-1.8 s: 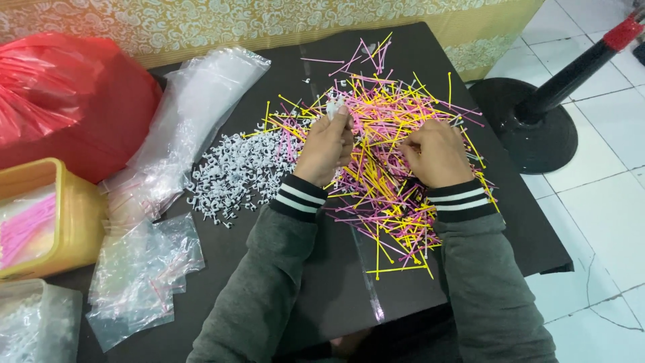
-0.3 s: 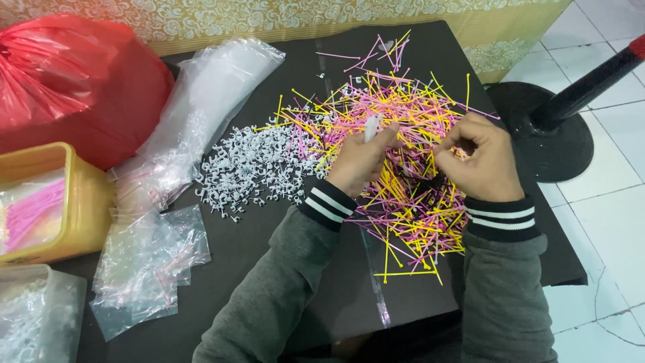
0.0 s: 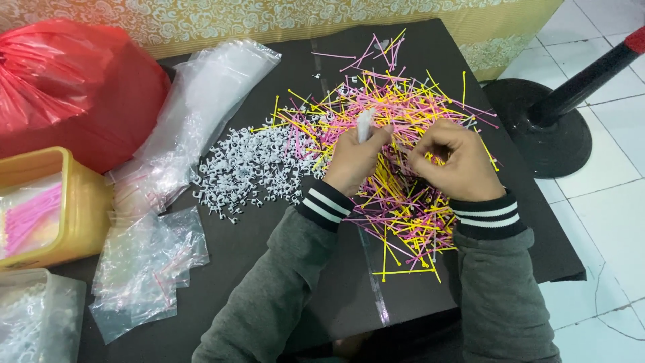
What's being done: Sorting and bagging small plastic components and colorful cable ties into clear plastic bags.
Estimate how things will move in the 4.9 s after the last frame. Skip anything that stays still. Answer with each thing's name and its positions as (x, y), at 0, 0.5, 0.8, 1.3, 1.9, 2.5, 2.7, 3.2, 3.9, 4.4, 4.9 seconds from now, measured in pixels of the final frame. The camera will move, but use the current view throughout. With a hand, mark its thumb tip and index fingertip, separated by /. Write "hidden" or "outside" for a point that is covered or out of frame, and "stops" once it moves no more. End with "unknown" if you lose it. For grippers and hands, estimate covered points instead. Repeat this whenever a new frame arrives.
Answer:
large bundle of white cable ties: (364, 127) (358, 130) (374, 130) (375, 129) (380, 134) (381, 136) (378, 136) (334, 103) (344, 107) (368, 124) (399, 155)
left hand: (390, 128)/(390, 143) (385, 124)/(378, 146) (391, 133)/(394, 150) (380, 140)/(398, 140) (393, 136)/(392, 158) (396, 141)/(386, 161) (390, 144)/(386, 163) (345, 108)/(358, 115) (354, 113)/(367, 123) (374, 128)/(385, 142) (415, 177)/(411, 181)
right hand: (411, 159)/(413, 159) (407, 146)/(412, 146) (391, 168)/(391, 171) (412, 167)/(420, 162) (408, 163)/(408, 156) (420, 131)/(422, 139) (414, 133)/(417, 144) (424, 120)/(423, 122) (400, 171)/(405, 170) (423, 141)/(426, 150) (421, 141)/(424, 151)

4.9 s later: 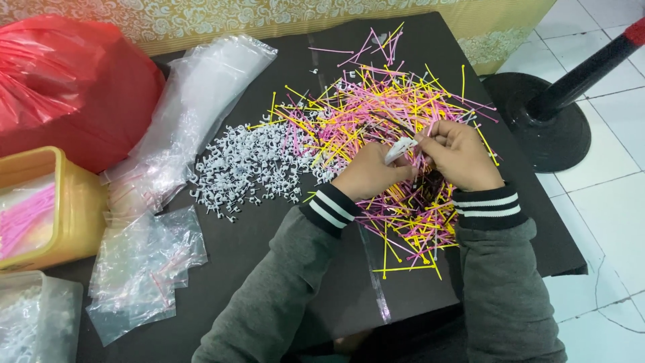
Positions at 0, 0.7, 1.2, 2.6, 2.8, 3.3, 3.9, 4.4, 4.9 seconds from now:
large bundle of white cable ties: (397, 151) (361, 126) (369, 129) (372, 132) (368, 126) (367, 122) (390, 132) (325, 104) (328, 107)
left hand: (413, 173)/(409, 178) (376, 148)/(370, 154) (378, 150)/(376, 149) (373, 148)/(372, 150) (368, 139)/(370, 149) (399, 132)/(401, 129) (407, 134)/(404, 160) (337, 99)/(347, 118) (340, 102)/(351, 122)
right hand: (419, 137)/(423, 147) (426, 137)/(428, 144) (429, 131)/(431, 139) (417, 127)/(419, 103) (395, 152)/(386, 158) (416, 124)/(401, 144) (416, 134)/(388, 105) (411, 142)/(413, 137) (402, 127)/(403, 124)

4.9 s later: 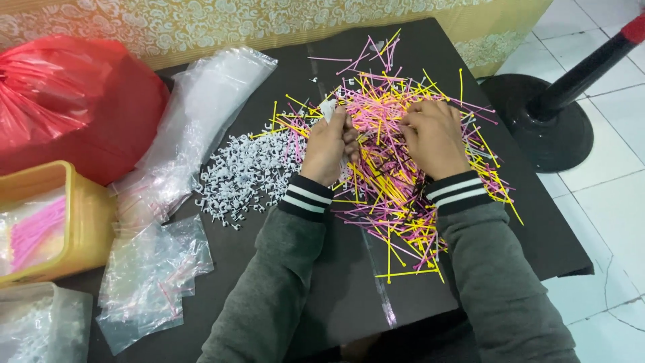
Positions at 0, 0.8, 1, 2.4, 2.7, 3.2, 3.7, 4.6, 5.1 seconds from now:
large bundle of white cable ties: (329, 112) (357, 113) (347, 113) (384, 135) (373, 131) (370, 126) (338, 114) (349, 124) (353, 119)
left hand: (340, 107)/(351, 125) (359, 120)/(373, 131) (350, 117)/(365, 126) (383, 144)/(387, 135) (380, 143)/(377, 143) (382, 127)/(385, 146) (354, 111)/(366, 122) (380, 120)/(381, 130) (371, 116)/(378, 131)
right hand: (402, 129)/(403, 126) (407, 117)/(410, 109) (400, 114)/(405, 105) (410, 135)/(400, 135) (419, 122)/(412, 109) (408, 119)/(379, 109) (400, 153)/(408, 149) (392, 148)/(393, 142) (413, 136)/(415, 128)

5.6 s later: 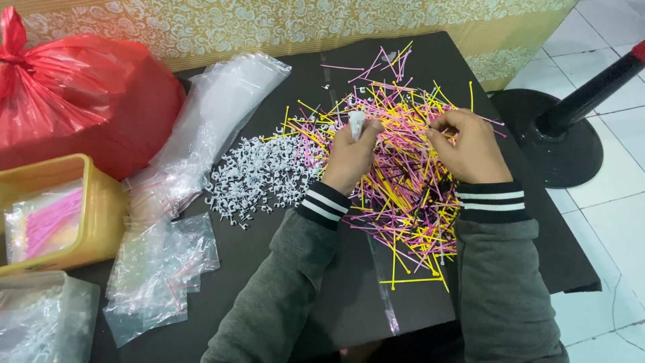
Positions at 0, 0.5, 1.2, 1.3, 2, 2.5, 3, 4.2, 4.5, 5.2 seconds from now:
large bundle of white cable ties: (356, 126) (368, 130) (339, 123) (340, 123) (385, 142) (375, 136) (391, 156) (287, 266) (299, 262) (289, 285)
left hand: (376, 122)/(381, 131) (406, 137)/(396, 138) (375, 112)/(371, 129) (377, 114)/(372, 131) (407, 137)/(406, 156) (392, 120)/(401, 135) (413, 144)/(428, 160) (300, 258)/(322, 268) (267, 295)/(266, 273) (280, 317)/(278, 300)
right hand: (432, 133)/(431, 129) (411, 144)/(405, 142) (407, 132)/(403, 117) (408, 126)/(404, 120) (414, 124)/(408, 114) (471, 98)/(416, 86) (473, 156)/(422, 145) (291, 294)/(282, 322) (300, 276)/(301, 292) (303, 295)/(305, 281)

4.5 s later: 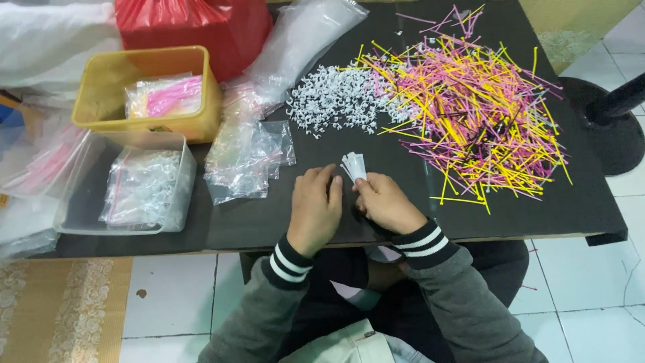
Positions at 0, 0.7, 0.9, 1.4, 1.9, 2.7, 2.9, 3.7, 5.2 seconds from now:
left hand: (338, 177)/(333, 167) (346, 196)/(343, 187) (347, 193)/(342, 181) (350, 199)/(348, 186) (358, 184)/(351, 166) (475, 135)/(474, 128) (478, 135)/(475, 130) (457, 130)/(470, 129) (459, 126)/(468, 142)
right hand: (358, 178)/(354, 194) (365, 183)/(363, 180) (368, 185)/(363, 174) (366, 205)/(361, 193) (401, 187)/(391, 176) (514, 132)/(520, 134) (521, 128)/(524, 129) (541, 122)/(549, 116) (499, 133)/(510, 122)

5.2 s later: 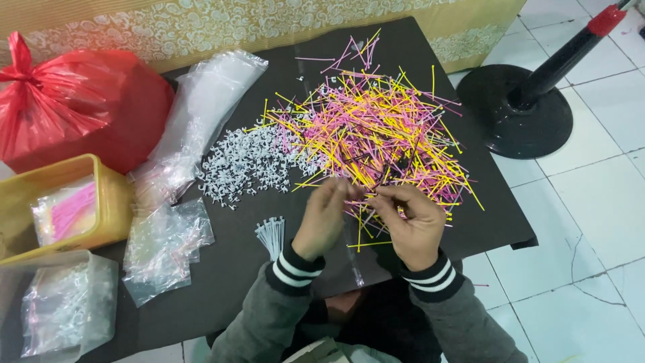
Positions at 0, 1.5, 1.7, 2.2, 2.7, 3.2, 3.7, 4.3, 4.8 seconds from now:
small bunch of white cable ties: hidden (308, 202) (308, 198) (303, 195) (299, 211) (297, 223) (293, 228) (276, 240) hidden
left hand: (347, 182)/(359, 195) (307, 205)/(321, 209) (309, 200)/(323, 203) (302, 197)/(318, 199) (296, 193)/(313, 192) (291, 222)/(312, 225) (249, 260)/(247, 250) (254, 250)/(250, 230) (291, 267)/(249, 227)
right hand: (369, 196)/(376, 185) (383, 152)/(386, 152) (384, 145)/(387, 144) (389, 134)/(387, 136) (338, 195)/(335, 196) (307, 247)/(307, 251) (295, 243)/(305, 261) (284, 244)/(281, 237) (283, 220)/(271, 209)

